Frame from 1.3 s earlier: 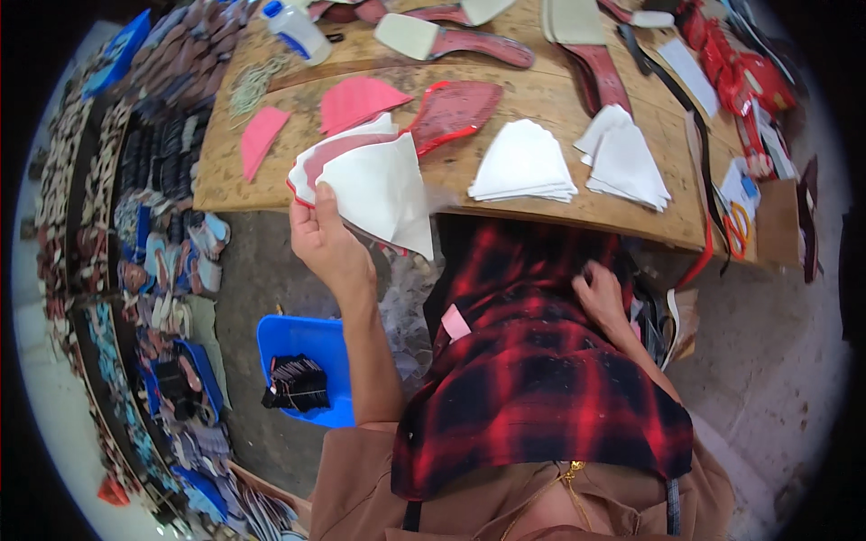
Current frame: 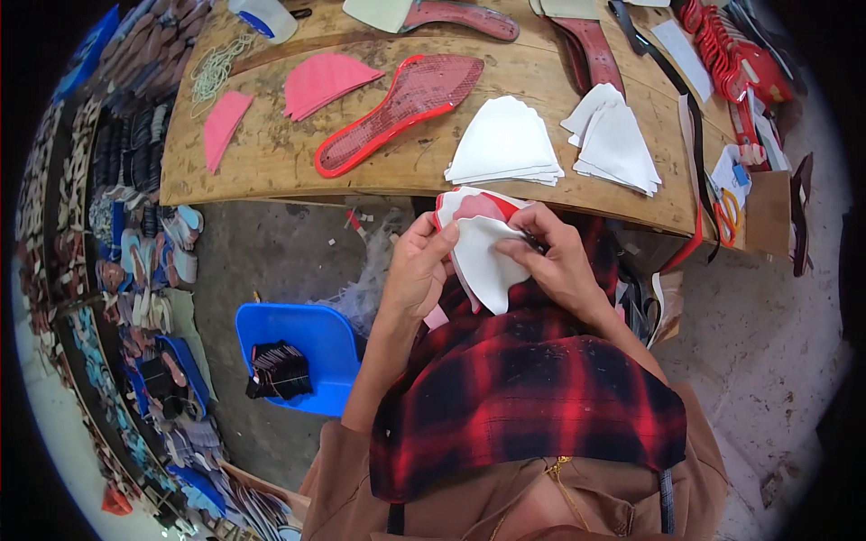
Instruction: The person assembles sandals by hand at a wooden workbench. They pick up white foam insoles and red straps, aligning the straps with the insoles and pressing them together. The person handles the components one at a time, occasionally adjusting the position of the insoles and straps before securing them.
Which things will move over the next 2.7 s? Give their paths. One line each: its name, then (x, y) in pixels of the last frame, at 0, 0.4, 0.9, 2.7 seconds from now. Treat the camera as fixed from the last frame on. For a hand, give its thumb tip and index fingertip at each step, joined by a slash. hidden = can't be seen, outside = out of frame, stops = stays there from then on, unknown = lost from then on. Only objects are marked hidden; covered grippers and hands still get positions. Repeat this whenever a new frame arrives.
bunch of red, white and mesh fabric pieces: (476, 223) (433, 239) (463, 255) (502, 235)
white foam piece: (487, 261) (514, 133) (497, 122) (497, 122)
left hand: (452, 221)/(455, 216) (393, 223)/(395, 219) (437, 227)/(438, 221) (484, 213)/(490, 190)
right hand: (505, 246)/(516, 222) (548, 127)/(550, 122) (491, 226)/(499, 217) (510, 210)/(506, 190)

